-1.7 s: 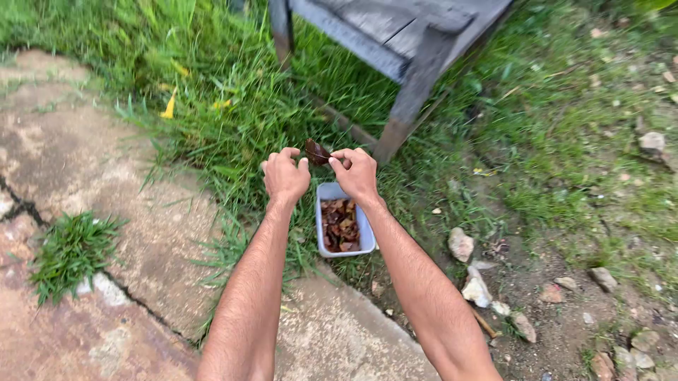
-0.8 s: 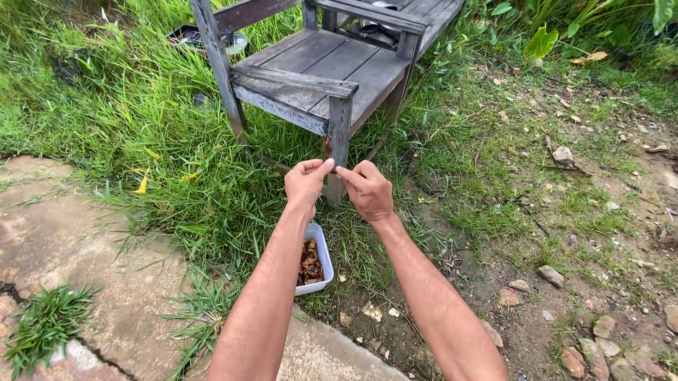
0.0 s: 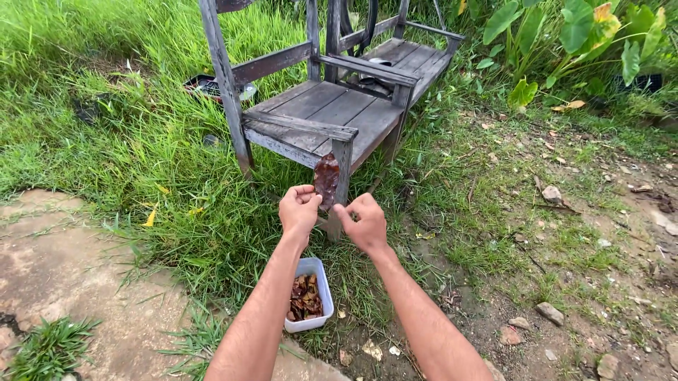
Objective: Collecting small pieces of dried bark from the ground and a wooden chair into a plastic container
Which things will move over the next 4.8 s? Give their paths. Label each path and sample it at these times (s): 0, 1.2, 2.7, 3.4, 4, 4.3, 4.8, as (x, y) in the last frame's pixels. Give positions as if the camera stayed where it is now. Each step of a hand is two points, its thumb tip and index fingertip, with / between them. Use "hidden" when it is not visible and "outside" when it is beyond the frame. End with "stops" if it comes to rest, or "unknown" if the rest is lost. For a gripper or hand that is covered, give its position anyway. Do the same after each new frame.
reddish-brown dried bark piece: (326, 180) (331, 210) (319, 222) (320, 224) (320, 222) (321, 224) (321, 218)
left hand: (320, 199)/(314, 190) (324, 218)/(317, 201) (315, 224)/(312, 221) (318, 227)/(315, 225) (317, 223)/(319, 219) (317, 227)/(317, 221) (319, 217)/(319, 213)
right hand: (337, 207)/(344, 213) (344, 207)/(345, 206) (326, 223)/(325, 219) (326, 222)/(324, 221) (324, 215)/(323, 215) (326, 216)/(325, 214) (328, 209)/(327, 211)

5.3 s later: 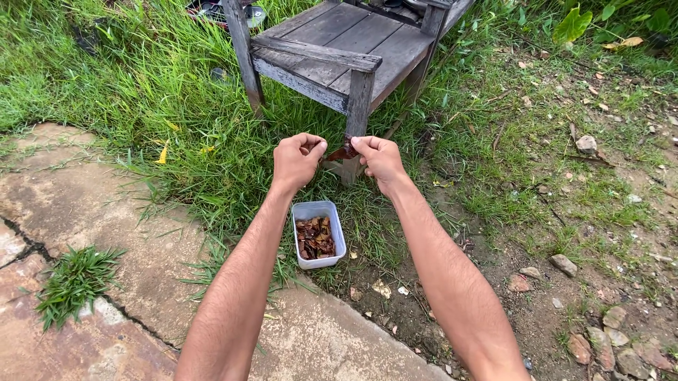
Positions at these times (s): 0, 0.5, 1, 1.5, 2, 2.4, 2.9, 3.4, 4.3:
reddish-brown dried bark piece: (340, 152) (347, 143) (373, 135) (343, 162) (331, 182) (338, 184) (334, 187) (332, 187) (312, 217)
left hand: (325, 147)/(325, 143) (294, 122)/(294, 116) (278, 118)/(277, 116) (302, 126)/(300, 123) (320, 138)/(320, 134) (317, 158)/(320, 142) (326, 159)/(326, 156) (311, 152)/(310, 147) (308, 211)/(313, 208)
right hand: (353, 140)/(352, 143) (367, 134)/(365, 137) (393, 127)/(393, 127) (358, 144)/(359, 136) (337, 157)/(334, 142) (340, 158)/(337, 153) (334, 161)/(330, 155) (337, 160)/(334, 156) (315, 211)/(312, 209)

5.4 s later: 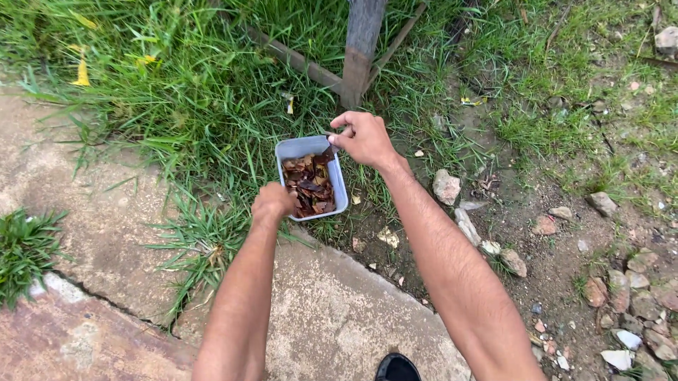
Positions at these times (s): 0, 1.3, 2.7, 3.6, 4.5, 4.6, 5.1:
white plastic container: (311, 178) (350, 206) stops
reddish-brown dried bark piece: (327, 153) (449, 98) (392, 101) (378, 109) (375, 102) (374, 101) (388, 91)
left hand: (300, 203)/(285, 205) (390, 125)/(384, 79) (351, 93)/(352, 83) (360, 113)/(357, 105) (370, 102)/(369, 95) (374, 105)/(374, 92) (384, 99)/(383, 93)
right hand: (334, 140)/(330, 125) (447, 116)/(456, 82) (401, 107)/(397, 92) (403, 114)/(395, 101) (392, 111)/(390, 100) (394, 107)/(392, 98) (395, 95)/(391, 85)

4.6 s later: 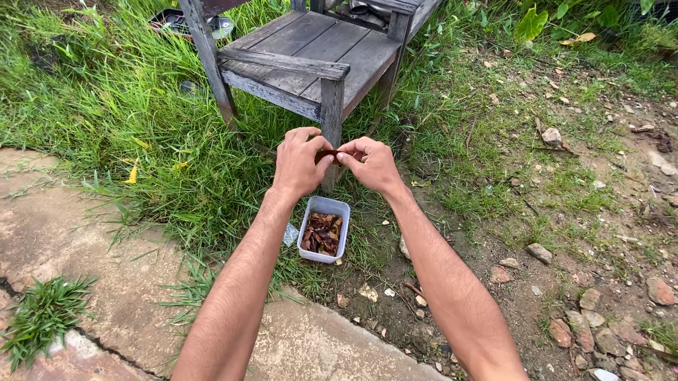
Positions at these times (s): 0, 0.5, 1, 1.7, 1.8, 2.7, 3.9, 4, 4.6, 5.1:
reddish-brown dried bark piece: (329, 156) (335, 148) (335, 149) (348, 142) (352, 139) (374, 123) (340, 128) (342, 119) (345, 147) (334, 181)
left hand: (331, 159)/(329, 152) (333, 152)/(332, 148) (330, 159)/(329, 151) (311, 157)/(309, 153) (303, 153)/(299, 150) (307, 130)/(305, 126) (331, 131)/(329, 130) (324, 122)/(324, 122) (305, 147)/(303, 146) (320, 183)/(319, 180)
right hand: (340, 156)/(338, 152) (339, 150)/(336, 145) (339, 147)/(340, 142) (352, 141)/(353, 131) (360, 136)/(361, 128) (380, 125)/(384, 115) (341, 126)/(342, 115) (348, 118)/(351, 107) (346, 148)/(350, 140) (336, 185)/(336, 180)

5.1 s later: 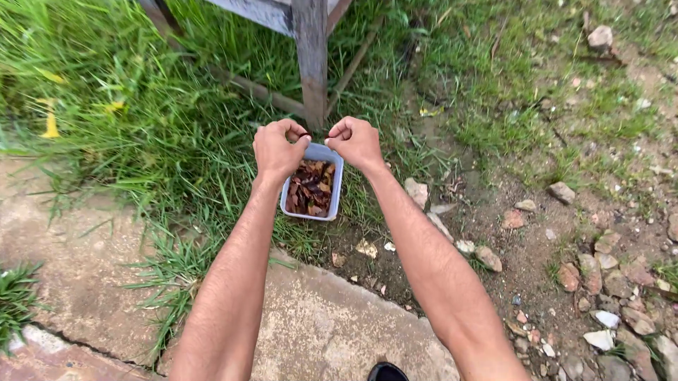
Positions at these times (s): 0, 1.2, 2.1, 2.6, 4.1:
reddish-brown dried bark piece: (327, 137) (327, 114) (322, 87) (311, 95) (309, 92)
left hand: (308, 140)/(306, 137) (326, 114)/(322, 100) (303, 97)/(299, 95) (296, 100)/(287, 99) (302, 97)/(298, 93)
right hand: (329, 142)/(330, 134) (331, 124)/(330, 118) (332, 92)/(344, 50) (320, 105)/(316, 81) (314, 92)/(313, 80)

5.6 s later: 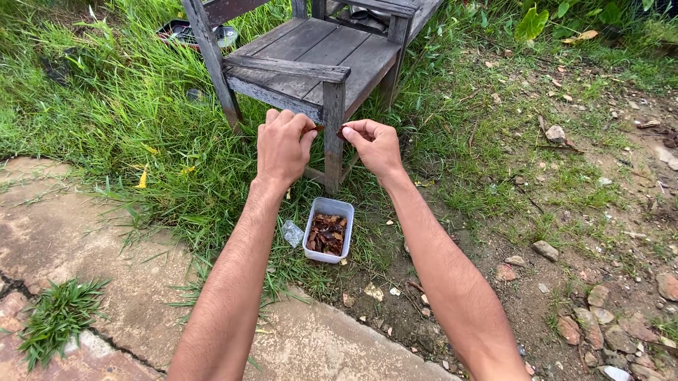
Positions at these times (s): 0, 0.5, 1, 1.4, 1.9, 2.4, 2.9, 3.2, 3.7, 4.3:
reddish-brown dried bark piece: (341, 133) (339, 139) (332, 179) (334, 208) (333, 204) (326, 194) (332, 160) (328, 148) (321, 146) (329, 138)
left hand: (315, 134)/(312, 131) (313, 141)/(309, 138) (312, 177)/(308, 175) (316, 207)/(314, 205) (322, 208)/(320, 206) (323, 198)/(321, 196) (327, 166)/(326, 160) (319, 153)/(315, 150) (317, 151)/(314, 147) (316, 144)/(313, 142)
right hand: (343, 129)/(343, 123) (342, 138)/(343, 131) (335, 179)/(336, 175) (329, 213)/(329, 209) (328, 208)/(326, 197) (329, 195)/(327, 192) (340, 162)/(337, 158) (334, 154)/(331, 147) (325, 149)/(325, 141) (334, 139)/(332, 134)

